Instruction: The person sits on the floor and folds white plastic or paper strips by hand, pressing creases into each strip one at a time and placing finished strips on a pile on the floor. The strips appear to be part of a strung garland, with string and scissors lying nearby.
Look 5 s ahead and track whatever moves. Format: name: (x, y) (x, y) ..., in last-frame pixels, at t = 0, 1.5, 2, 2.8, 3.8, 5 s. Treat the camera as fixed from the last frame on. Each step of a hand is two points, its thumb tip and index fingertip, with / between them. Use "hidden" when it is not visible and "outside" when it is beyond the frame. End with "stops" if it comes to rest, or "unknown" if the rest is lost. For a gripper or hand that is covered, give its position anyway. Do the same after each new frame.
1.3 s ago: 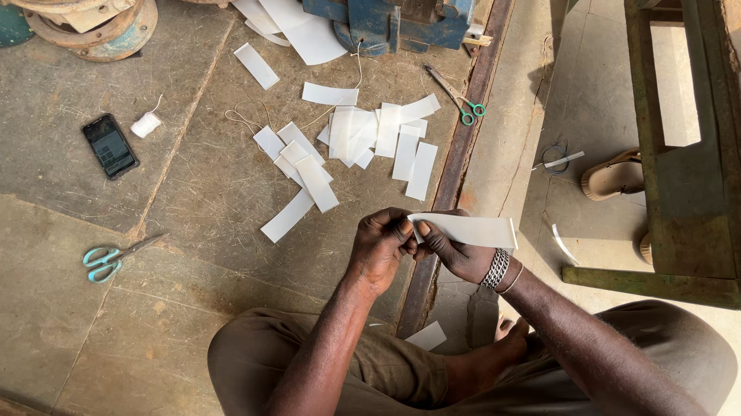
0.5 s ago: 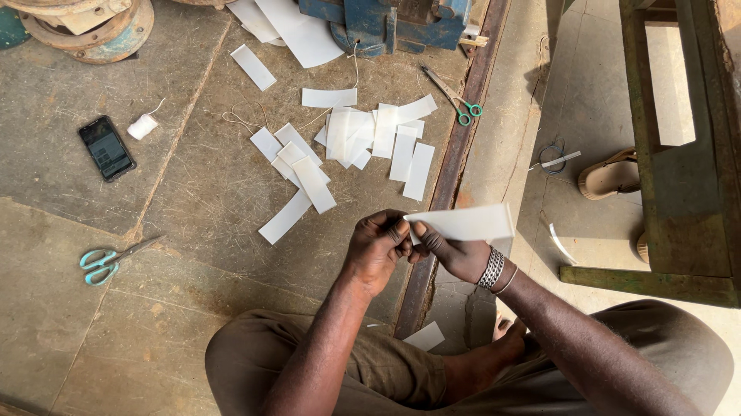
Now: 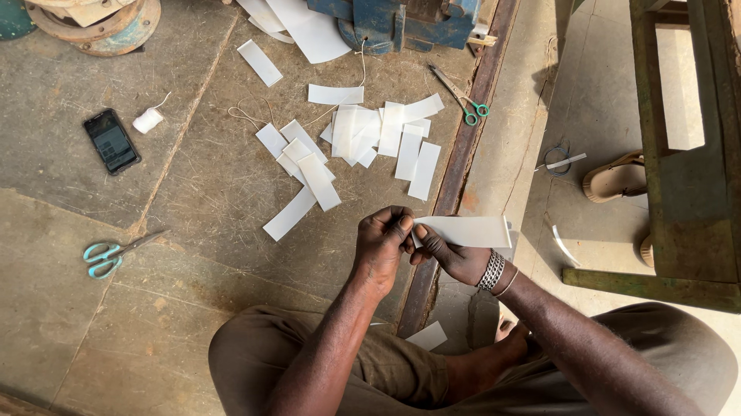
white plastic strip: (462, 231) (457, 213) (454, 212) (456, 209) (310, 171) (297, 156)
white plastic strip: (425, 171) (425, 171) (425, 171) (425, 171) (425, 171) (443, 215)
left hand: (411, 216)/(416, 217) (404, 214)/(424, 221) (406, 217)/(422, 223) (411, 225)/(422, 232) (335, 188)/(340, 191) (402, 220)/(399, 208)
right hand: (411, 229)/(400, 235) (431, 208)/(420, 221) (423, 205)/(415, 223) (426, 198)/(413, 216) (389, 246)/(385, 254) (425, 192)/(414, 217)

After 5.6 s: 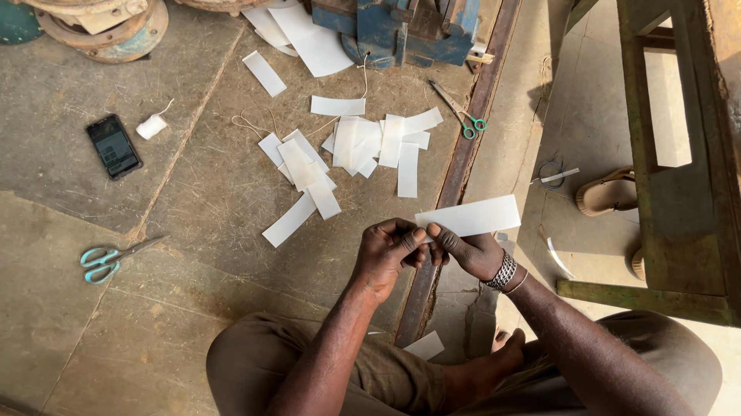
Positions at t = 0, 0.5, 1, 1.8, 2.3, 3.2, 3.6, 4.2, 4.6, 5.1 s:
white plastic strip: (468, 218) (469, 219) (464, 230) (472, 229) (462, 242) (472, 242) (472, 242) (477, 235) (471, 248) (472, 231)
right hand: (424, 224)/(418, 234) (430, 230)/(416, 230) (425, 238)/(425, 238) (429, 231)/(423, 235) (420, 236)/(412, 236) (429, 237)/(424, 227) (431, 239)/(426, 230) (435, 236)/(422, 251) (429, 247)/(423, 240) (430, 228)/(425, 255)

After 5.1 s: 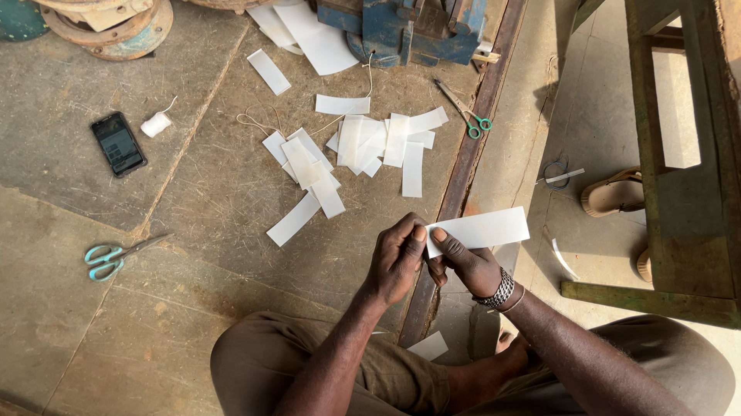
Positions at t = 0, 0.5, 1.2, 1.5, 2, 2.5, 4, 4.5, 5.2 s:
white plastic strip: (477, 231) (466, 229) (462, 235) (467, 224) (454, 221) (420, 202) (471, 232) (476, 221) (477, 227)
left hand: (422, 229)/(428, 245) (410, 224)/(425, 238) (417, 237)/(425, 257) (420, 232)/(432, 247) (410, 233)/(406, 240) (384, 213)/(385, 205) (429, 240)/(431, 243) (423, 237)/(426, 236) (419, 235)/(422, 231)
right hand: (434, 228)/(429, 255) (435, 227)/(428, 252) (427, 231)/(422, 256) (433, 222)/(424, 247) (425, 220)/(414, 226) (454, 200)/(450, 200) (436, 241)/(429, 245) (443, 235)/(435, 243) (441, 237)/(431, 244)

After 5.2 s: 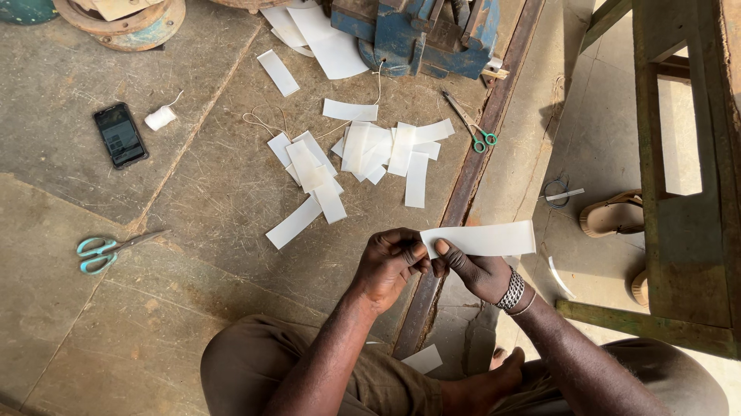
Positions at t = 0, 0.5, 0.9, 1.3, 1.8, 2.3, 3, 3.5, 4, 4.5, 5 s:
white plastic strip: (478, 240) (472, 252) (467, 259) (475, 247) (475, 238) (459, 249) (469, 241) (469, 238) (348, 189) (301, 187) (301, 187)
white plastic strip: (417, 180) (417, 180) (417, 180) (417, 180) (417, 180) (417, 180) (417, 180) (417, 180) (417, 180) (417, 180) (411, 194)
left hand: (419, 246)/(422, 242) (419, 245)/(421, 243) (418, 244)/(420, 245) (413, 238)/(418, 236) (421, 233)/(427, 248) (411, 235)/(411, 256) (415, 239)/(428, 260) (416, 241)/(426, 261) (341, 202)/(346, 219) (415, 214)/(403, 186) (422, 216)/(412, 190)
right hand: (441, 249)/(431, 255) (434, 254)/(422, 260) (432, 259)/(425, 245) (437, 249)/(425, 262) (441, 242)/(435, 267) (433, 253)/(421, 275) (435, 238)/(429, 264) (437, 236)/(428, 260) (394, 264)/(394, 275) (415, 321)/(419, 306) (422, 301)/(428, 281)

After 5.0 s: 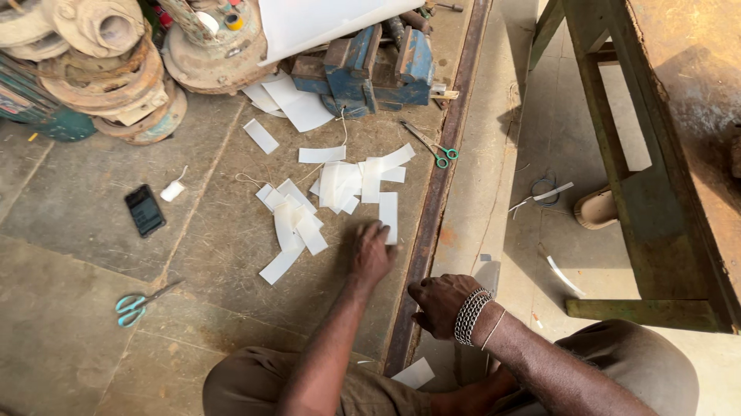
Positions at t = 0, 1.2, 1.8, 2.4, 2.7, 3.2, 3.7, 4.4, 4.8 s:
white plastic strip: (388, 217) (447, 238) (449, 242) (442, 258) (442, 249) (439, 258) (447, 252) (438, 266) (446, 256)
left hand: (406, 236)/(394, 214) (405, 261)/(410, 262) (408, 264)/(414, 265) (406, 266)/(410, 270) (402, 264)/(407, 264) (403, 265)/(406, 268) (404, 264)/(406, 266) (405, 265)/(409, 266) (399, 262)/(403, 260)
right hand: (415, 318)/(421, 297) (423, 251)/(421, 264) (424, 264)/(422, 267) (407, 267)/(404, 273) (410, 262)/(409, 265) (408, 264)/(408, 259) (417, 258)/(415, 269) (402, 261)/(400, 271) (416, 262)/(409, 269)

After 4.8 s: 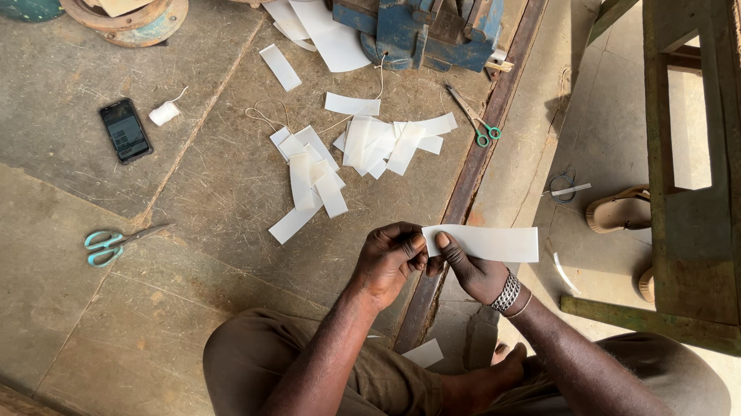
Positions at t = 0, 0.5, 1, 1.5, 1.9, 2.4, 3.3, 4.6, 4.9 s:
white plastic strip: (480, 243) (473, 255) (480, 250) (480, 254) (474, 262) (479, 244) (456, 250) (470, 230) (466, 236)
left hand: (419, 239)/(423, 236) (422, 244)/(426, 244) (416, 237)/(421, 236) (423, 238)/(425, 237) (420, 238)/(422, 238) (421, 230)/(428, 249) (408, 239)/(411, 257) (423, 241)/(432, 256) (422, 245)/(427, 260)
right hand: (442, 242)/(429, 247) (431, 248)/(419, 253) (439, 252)/(428, 246) (438, 250)/(427, 244) (430, 250)/(418, 253) (441, 241)/(428, 255) (426, 254)/(415, 267) (441, 230)/(429, 242) (432, 227)/(423, 242)

